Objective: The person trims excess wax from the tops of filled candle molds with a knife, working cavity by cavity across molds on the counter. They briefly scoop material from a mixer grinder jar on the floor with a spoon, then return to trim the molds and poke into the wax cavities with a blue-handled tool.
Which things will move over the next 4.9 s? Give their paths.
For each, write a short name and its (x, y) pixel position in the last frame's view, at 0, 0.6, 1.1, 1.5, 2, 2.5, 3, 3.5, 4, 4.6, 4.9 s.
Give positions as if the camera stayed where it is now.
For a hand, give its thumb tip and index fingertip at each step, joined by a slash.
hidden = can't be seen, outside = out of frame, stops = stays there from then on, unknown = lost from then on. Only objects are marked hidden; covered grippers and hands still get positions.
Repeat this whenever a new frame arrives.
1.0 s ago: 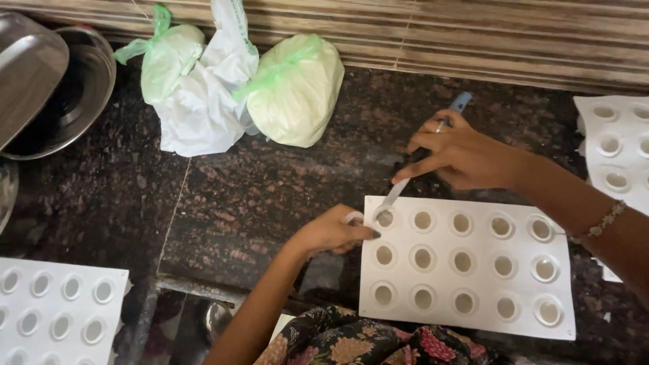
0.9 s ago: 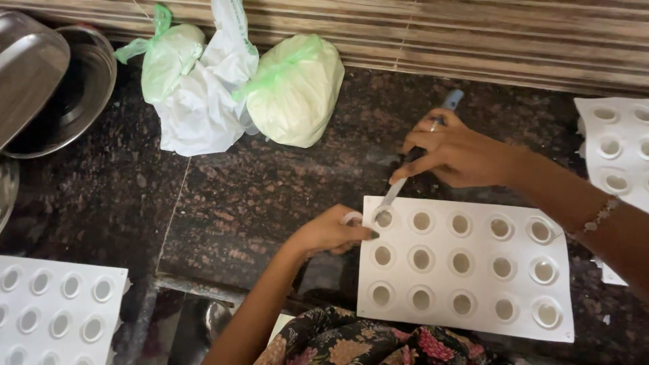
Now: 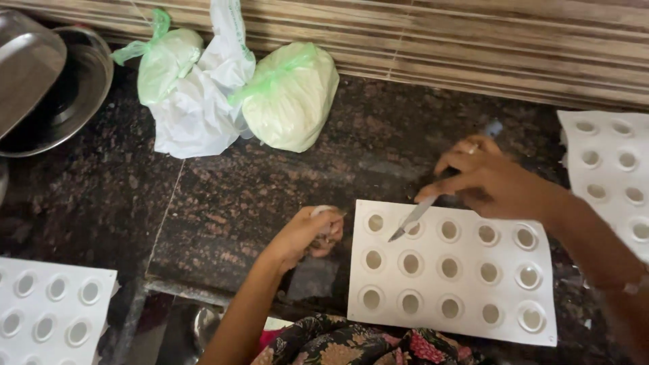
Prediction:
blue-handled knife: (444, 184) (402, 220) (376, 233) (334, 211) (444, 295) (408, 352) (391, 313) (391, 321) (393, 306) (405, 290) (442, 276)
bunch of wax trimmings: (323, 223) (328, 231) (325, 230) (322, 229) (316, 242) (328, 245) (329, 233) (333, 228) stops
left hand: (342, 218)/(331, 234) (336, 210)/(333, 230) (335, 204)/(334, 222) (327, 204)/(336, 220) (331, 219)/(323, 234) (345, 241)/(336, 259) (348, 244)/(332, 255) (351, 242)/(335, 250) (349, 239)/(341, 247) (348, 242)/(338, 249) (345, 240)/(335, 247)
right hand: (463, 195)/(414, 200) (393, 247)/(406, 218) (381, 241)/(386, 231) (326, 238)/(344, 232) (411, 299)/(416, 299) (386, 332)/(389, 290) (373, 300)/(378, 260) (382, 299)/(393, 267) (380, 286)/(393, 252) (396, 277)/(400, 241) (436, 269)/(417, 229)

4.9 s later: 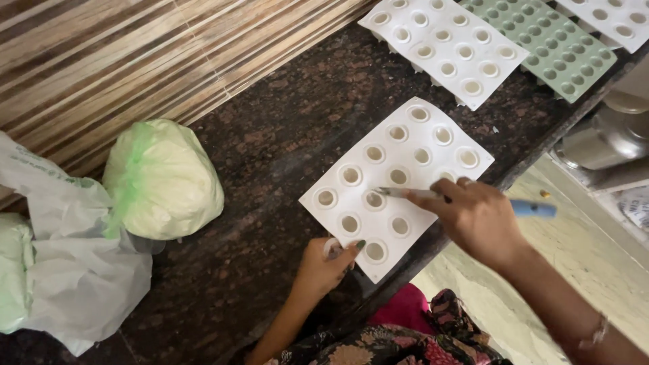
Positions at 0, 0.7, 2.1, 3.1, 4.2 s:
blue-handled knife: (458, 200) (462, 155) (403, 129) (361, 129) (407, 105)
right hand: (447, 199)/(408, 186) (444, 178)/(403, 176) (395, 158)/(386, 161) (376, 169)/(374, 178) (411, 154)/(394, 150)

